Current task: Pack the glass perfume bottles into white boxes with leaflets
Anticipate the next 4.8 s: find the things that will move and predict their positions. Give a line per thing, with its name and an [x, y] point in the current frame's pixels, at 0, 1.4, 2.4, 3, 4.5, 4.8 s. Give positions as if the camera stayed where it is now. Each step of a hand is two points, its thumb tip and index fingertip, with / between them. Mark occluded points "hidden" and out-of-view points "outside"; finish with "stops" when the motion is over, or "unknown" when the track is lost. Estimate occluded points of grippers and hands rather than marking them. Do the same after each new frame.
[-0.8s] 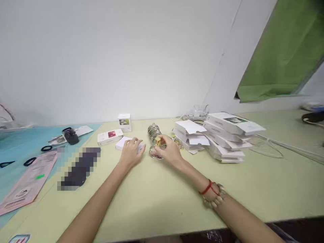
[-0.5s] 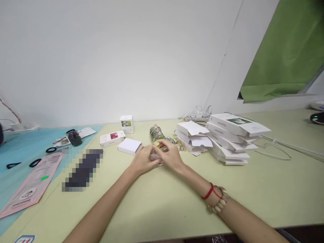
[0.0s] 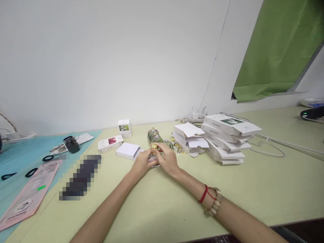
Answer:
pink glass perfume bottle: [153, 159] [155, 160] [149, 157] stops
gold bottle cap: [154, 146] [172, 138] hidden hidden hidden hidden
small gold collar ring: hidden [223, 173] [223, 173] hidden [182, 153] hidden
left hand: [159, 160]/[157, 155] [159, 159]/[153, 159] [153, 157]/[150, 152] [152, 158]/[149, 154] [150, 155]/[147, 152] [151, 157]/[149, 154]
right hand: [155, 149]/[152, 145] [166, 140]/[169, 137] [171, 140]/[174, 144] [210, 171]/[206, 172] [180, 159]/[183, 161] [181, 162]/[181, 161]

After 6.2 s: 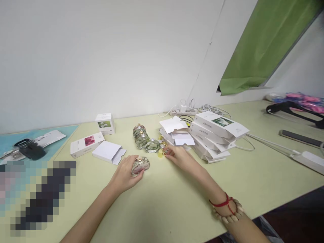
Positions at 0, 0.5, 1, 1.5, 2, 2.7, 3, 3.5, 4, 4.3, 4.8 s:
pink glass perfume bottle: [141, 165] [146, 166] [153, 155] [147, 152] stops
plain white inner box: [109, 152] [109, 152] [109, 152] [111, 152] [123, 157] [161, 125] [174, 122] [175, 120] stops
white box with pink picture: [87, 144] [87, 144] [87, 144] [87, 144] [87, 144] [87, 144] [87, 144] [89, 144] [118, 167] [127, 183] [128, 176]
left hand: [141, 171]/[140, 161] [150, 171]/[143, 162] [147, 171]/[147, 163] [122, 158]/[115, 149] [127, 168]/[118, 154] [106, 150]/[115, 152] [116, 155]/[119, 156] [107, 149]/[95, 139] [124, 177]/[121, 163] [132, 196]/[127, 171] [132, 206]/[128, 183]
right hand: [167, 155]/[165, 152] [153, 178]/[149, 153] [155, 161]/[153, 150] [155, 163]/[150, 147] [151, 176]/[145, 164] [179, 133]/[174, 125] [183, 131]/[179, 123] [150, 183]/[151, 178] [144, 190]/[137, 165] [134, 204]/[126, 179] [143, 178]/[132, 176]

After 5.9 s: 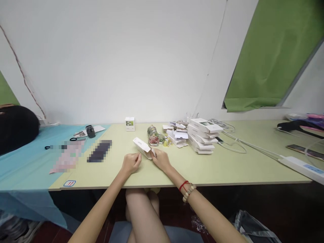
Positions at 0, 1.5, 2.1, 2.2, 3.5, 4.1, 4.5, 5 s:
white box with pink picture: [143, 147] [207, 119] stops
small white box with green picture: [130, 124] [130, 124] [130, 124] [130, 124] [130, 124] [130, 124] [131, 125] [132, 131]
left hand: [141, 155]/[138, 163] [143, 162]/[140, 168] [140, 161]/[138, 169] [137, 159]/[135, 167] [135, 130]/[126, 129] [134, 128]/[125, 122] [132, 129]/[128, 128] [135, 136]/[132, 136]
right hand: [153, 154]/[150, 152] [215, 124]/[212, 119] [153, 159]/[154, 160] [150, 155]/[150, 158] [142, 161]/[140, 163] [142, 163]/[138, 164] [141, 160]/[137, 162] [141, 151]/[138, 149]

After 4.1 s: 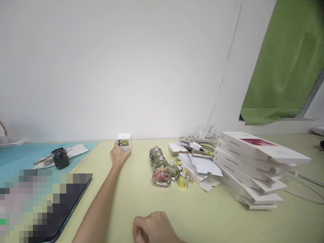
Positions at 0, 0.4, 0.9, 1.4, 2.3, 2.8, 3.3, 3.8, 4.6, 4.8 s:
small white box with green picture: [124, 143] [126, 146] [126, 162] [141, 191] [142, 207] [141, 201] [143, 200] [145, 198] [142, 195] [140, 191]
left hand: [130, 150]/[117, 141] [127, 151]/[121, 150] [130, 168]/[125, 169] [141, 202]/[136, 195] [140, 216]/[143, 179] [139, 209]/[141, 176] [142, 210]/[141, 176] [147, 210]/[144, 177] [141, 203]/[140, 173] [139, 198]/[137, 171]
right hand: [142, 238]/[135, 239] [140, 234]/[133, 235] [141, 213]/[134, 206] [151, 182]/[135, 191] [149, 192]/[143, 181] [146, 203]/[143, 184] [148, 198]/[151, 175] [154, 194]/[154, 171] [161, 185]/[154, 176] [161, 188]/[149, 178]

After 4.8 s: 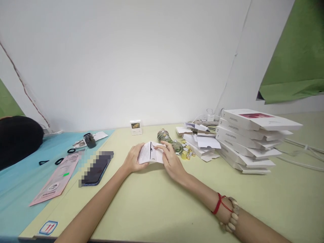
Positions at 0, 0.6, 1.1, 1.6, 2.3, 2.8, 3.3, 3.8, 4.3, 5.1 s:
small white box with green picture: [148, 153] [149, 154] [147, 151] [151, 156] [152, 160] [146, 156] [144, 152] [141, 150] [134, 148] [134, 148]
green glass perfume bottle: hidden hidden hidden hidden hidden [156, 157] [156, 151] [162, 159] [157, 160] [158, 163]
silver bottle cap: hidden hidden hidden hidden hidden [160, 154] [164, 149] [167, 146] [164, 149] [159, 153]
left hand: [149, 163]/[147, 145] [152, 166]/[150, 148] [148, 161]/[146, 145] [153, 169]/[152, 150] [153, 173]/[153, 152] [147, 165]/[147, 148] [144, 162]/[144, 147] [142, 157]/[139, 147] [164, 168]/[159, 154] [163, 169]/[159, 161]
right hand: [165, 155]/[156, 149] [159, 156]/[158, 154] [162, 152]/[162, 154] [161, 158]/[161, 156] [163, 163]/[162, 164] [160, 158]/[161, 157] [165, 150]/[165, 153] [169, 147]/[166, 152] [160, 154]/[157, 153] [162, 152]/[155, 149]

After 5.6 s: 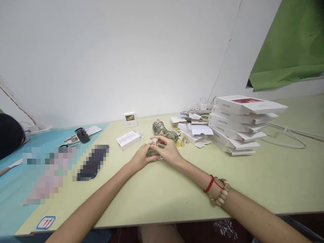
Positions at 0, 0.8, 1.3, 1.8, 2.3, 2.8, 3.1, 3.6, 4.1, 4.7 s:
silver bottle cap: [154, 142] [154, 141] [155, 141] [155, 139] [165, 126] [182, 131] [186, 136] hidden hidden hidden
left hand: [160, 157]/[157, 151] [159, 159]/[158, 147] [159, 158]/[157, 149] [159, 158]/[156, 150] [160, 157]/[156, 152] [160, 158]/[156, 152] [155, 152]/[152, 137] [156, 153]/[154, 139] [158, 154]/[158, 145] [156, 156]/[158, 145]
right hand: [152, 146]/[151, 140] [154, 144]/[150, 138] [156, 143]/[151, 142] [157, 139]/[152, 138] [166, 129]/[164, 124] [181, 132]/[181, 128] [187, 143]/[186, 136] [171, 137]/[171, 135] [158, 142]/[155, 141] [175, 135]/[175, 136]

